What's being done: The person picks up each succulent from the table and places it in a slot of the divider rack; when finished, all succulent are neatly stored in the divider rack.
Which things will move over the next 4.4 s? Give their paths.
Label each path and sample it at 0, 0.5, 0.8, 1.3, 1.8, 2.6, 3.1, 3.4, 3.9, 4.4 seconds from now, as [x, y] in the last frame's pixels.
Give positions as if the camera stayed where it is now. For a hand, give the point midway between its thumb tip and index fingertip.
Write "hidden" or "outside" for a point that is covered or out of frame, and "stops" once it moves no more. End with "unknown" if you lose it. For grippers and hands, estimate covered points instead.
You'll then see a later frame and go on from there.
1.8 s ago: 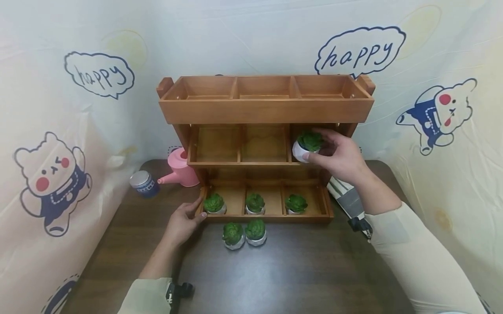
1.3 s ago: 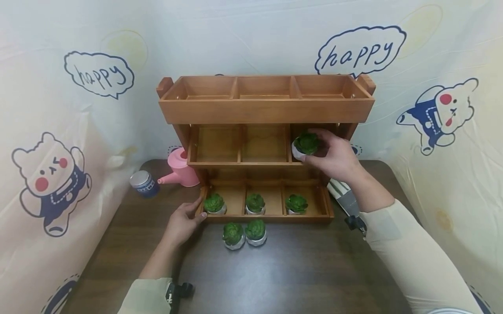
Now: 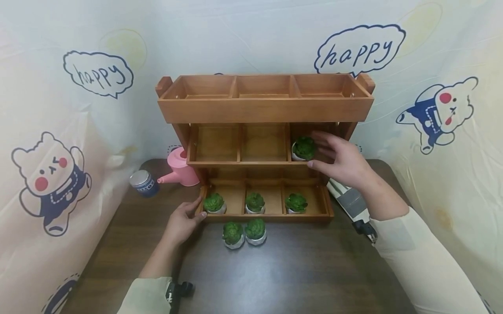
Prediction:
right hand: [304, 149] [313, 156] [314, 164] [304, 182] [288, 201] [268, 224] [259, 231] [254, 232] [246, 232] [246, 233]

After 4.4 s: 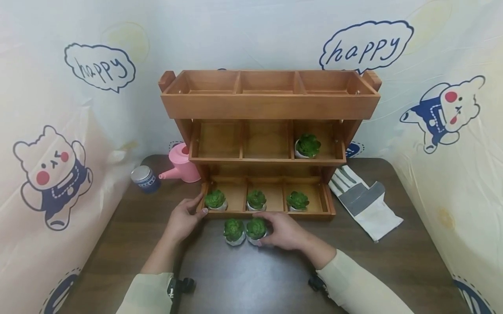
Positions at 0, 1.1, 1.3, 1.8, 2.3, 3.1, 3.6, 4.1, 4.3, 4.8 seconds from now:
green succulent in white pot: [257, 231] [262, 220] [261, 218] [257, 210] [257, 199] [256, 178] [256, 159] [257, 145] [257, 143] [254, 147]
right hand: [247, 230] [253, 218] [252, 216] [249, 209] [249, 197] [247, 176] [248, 158] [248, 143] [248, 141] [245, 145]

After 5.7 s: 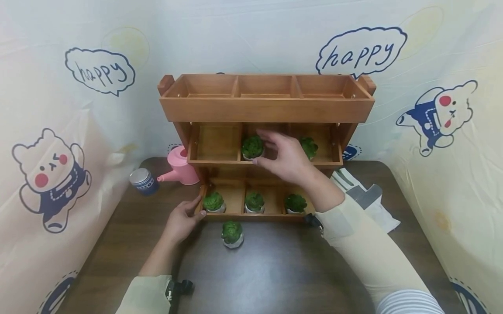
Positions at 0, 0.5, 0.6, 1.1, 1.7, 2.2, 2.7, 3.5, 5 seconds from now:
right hand: [248, 146] [251, 152] [251, 154] [246, 168] [240, 187] [235, 201] [229, 216] [223, 231] [221, 231]

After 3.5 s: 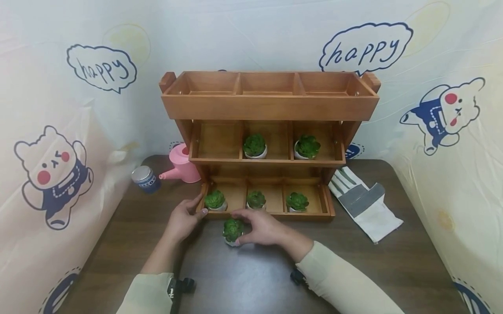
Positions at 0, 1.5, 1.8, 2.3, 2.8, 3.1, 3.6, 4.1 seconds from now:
green succulent in white pot: [233, 232] [233, 228] [231, 223] [226, 214] [220, 199] [217, 190] [214, 178] [208, 163]
right hand: [225, 229] [222, 229] [220, 224] [214, 214] [211, 199] [207, 190] [203, 178] [198, 163]

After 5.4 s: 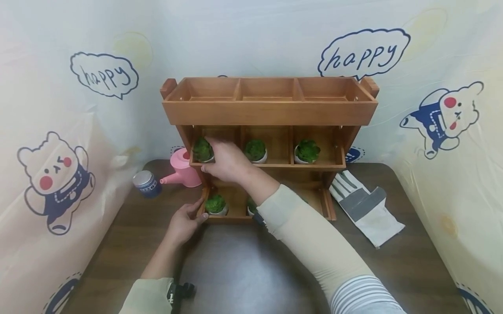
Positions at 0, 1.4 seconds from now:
right hand: [194, 152] [213, 168]

